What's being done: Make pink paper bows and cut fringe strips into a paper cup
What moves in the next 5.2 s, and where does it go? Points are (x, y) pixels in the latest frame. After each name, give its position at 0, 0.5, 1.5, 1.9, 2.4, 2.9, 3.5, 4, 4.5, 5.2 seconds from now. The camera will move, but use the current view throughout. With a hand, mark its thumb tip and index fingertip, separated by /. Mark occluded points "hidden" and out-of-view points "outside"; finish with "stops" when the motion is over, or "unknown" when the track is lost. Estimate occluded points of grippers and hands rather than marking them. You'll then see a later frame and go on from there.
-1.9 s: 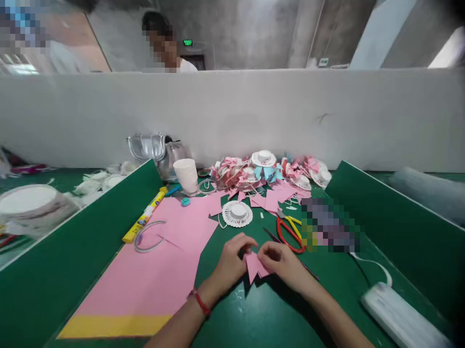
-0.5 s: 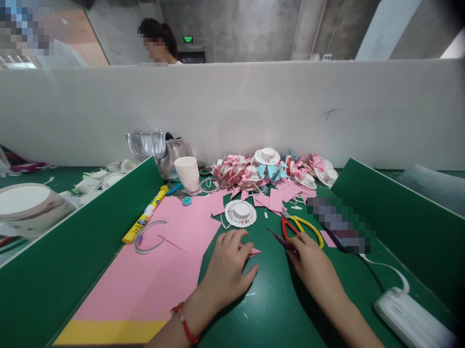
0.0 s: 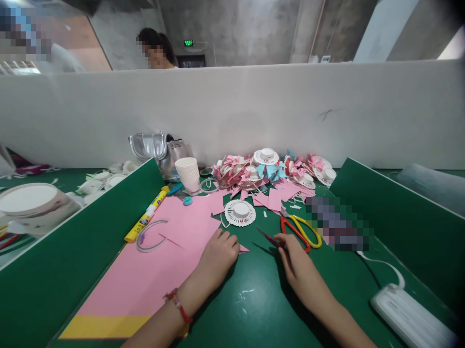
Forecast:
pink and silver craft knife: (283, 248) (279, 266) (281, 266) (285, 263) (286, 262) (287, 263) (289, 260) (287, 257) (288, 257) (291, 260)
left hand: (237, 246)/(236, 253) (241, 249)/(241, 255) (248, 272)/(252, 254) (249, 272)/(252, 254) (249, 271)/(252, 252) (255, 276)/(258, 255) (255, 276)/(257, 255) (256, 277)/(258, 255) (254, 279)/(260, 256) (257, 284)/(264, 258)
right hand: (281, 249)/(274, 241) (272, 266)/(265, 268) (270, 261)/(263, 267) (273, 260)/(268, 267) (274, 260)/(270, 267) (273, 260)/(270, 266) (276, 259)/(274, 267) (275, 256)/(271, 265) (273, 256)/(268, 263) (279, 258)/(274, 266)

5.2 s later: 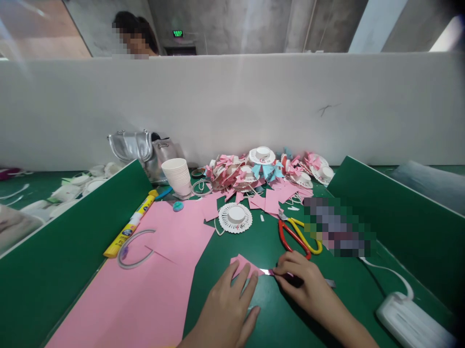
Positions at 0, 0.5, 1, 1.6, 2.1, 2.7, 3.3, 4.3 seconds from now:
folded pink paper bow piece: (246, 266) (247, 266) (246, 267) (247, 266) (246, 266) (250, 266) (259, 240) (257, 241)
pink and silver craft knife: (294, 277) (284, 268) (277, 262) (277, 262) (278, 264) (287, 262) (303, 279) (303, 279)
left hand: (256, 305)/(263, 274) (257, 307)/(262, 274) (255, 307)/(262, 273) (256, 306)/(262, 273) (252, 301)/(263, 273) (236, 260)/(247, 261) (255, 243)/(255, 246) (258, 243)/(255, 255)
right hand: (278, 273)/(274, 283) (269, 265)/(264, 275) (262, 262)/(258, 269) (262, 262)/(257, 269) (261, 262)/(257, 269) (280, 255)/(273, 258) (262, 244)/(266, 226) (268, 252)/(264, 256)

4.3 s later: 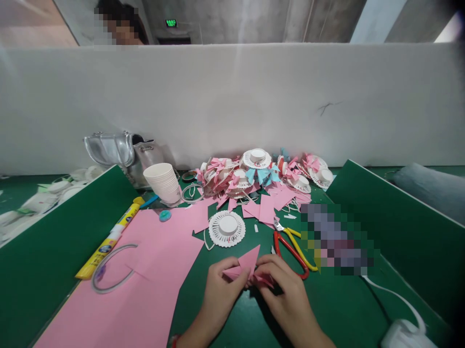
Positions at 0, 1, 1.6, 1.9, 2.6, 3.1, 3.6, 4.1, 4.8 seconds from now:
folded pink paper bow piece: (248, 267) (250, 270) (251, 275) (249, 274) (250, 280) (256, 295) (253, 288) (256, 287) (253, 283)
left hand: (249, 269)/(246, 286) (253, 275)/(253, 287) (254, 286)/(258, 296) (254, 282)/(256, 293) (245, 268)/(243, 283) (244, 284)/(256, 295) (248, 280)/(253, 275) (255, 284)/(256, 282) (250, 273)/(257, 268)
right hand: (260, 280)/(256, 287) (261, 277)/(257, 284) (264, 285)/(258, 290) (262, 284)/(257, 290) (268, 290)/(255, 297) (270, 275)/(263, 266) (310, 274)/(299, 262) (366, 273)/(349, 261) (367, 252)/(353, 239)

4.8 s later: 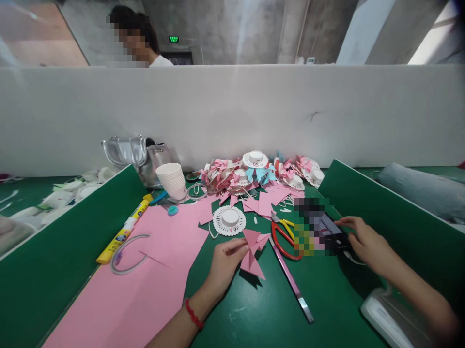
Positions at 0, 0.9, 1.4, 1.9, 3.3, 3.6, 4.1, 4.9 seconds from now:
folded pink paper bow piece: (254, 254) (261, 262) (260, 257) (258, 257) (259, 257) stops
left hand: (251, 246)/(256, 243) (256, 257)/(260, 256) (254, 256)/(257, 249) (258, 251)/(258, 252) (257, 249)/(259, 248) (256, 249)/(259, 246) (253, 250)/(259, 250) (255, 249)/(255, 246)
right hand: (349, 234)/(338, 224) (317, 214)/(316, 207) (354, 238)/(348, 241) (363, 239)/(356, 245) (357, 244)/(347, 247) stops

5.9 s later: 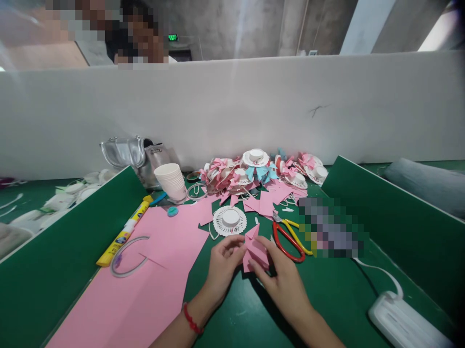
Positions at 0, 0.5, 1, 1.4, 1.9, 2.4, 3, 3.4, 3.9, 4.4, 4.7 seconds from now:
left hand: (247, 247)/(246, 240) (254, 257)/(256, 248) (255, 258)/(257, 243) (256, 257)/(259, 255) (256, 261)/(255, 258) (255, 259)/(256, 256) (256, 260)/(253, 254) stops
right hand: (255, 260)/(252, 241) (282, 250)/(277, 255) (348, 259)/(346, 244) (347, 259)/(344, 245) (348, 260)/(343, 247) unknown

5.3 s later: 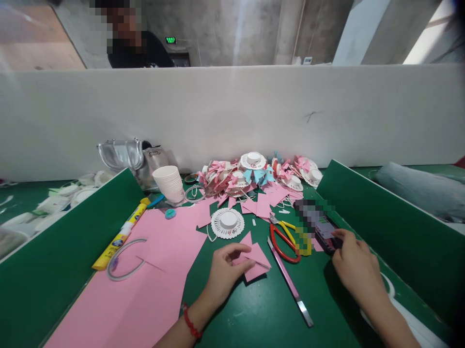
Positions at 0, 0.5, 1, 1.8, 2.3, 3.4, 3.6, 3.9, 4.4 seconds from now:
left hand: (254, 261)/(252, 253) (253, 263)/(251, 254) (251, 259)/(251, 251) (251, 260)/(248, 248) (252, 259)/(246, 249) (252, 255)/(234, 246) (254, 257)/(237, 246) (254, 256)/(237, 248) (253, 257)/(231, 255)
right hand: (340, 246)/(335, 232) (336, 236)/(333, 224) (256, 260)/(248, 257) (259, 256)/(259, 259) (257, 255)/(259, 261) (256, 257)/(260, 262) (256, 258)/(257, 259) (257, 258)/(257, 261) (257, 256)/(266, 260)

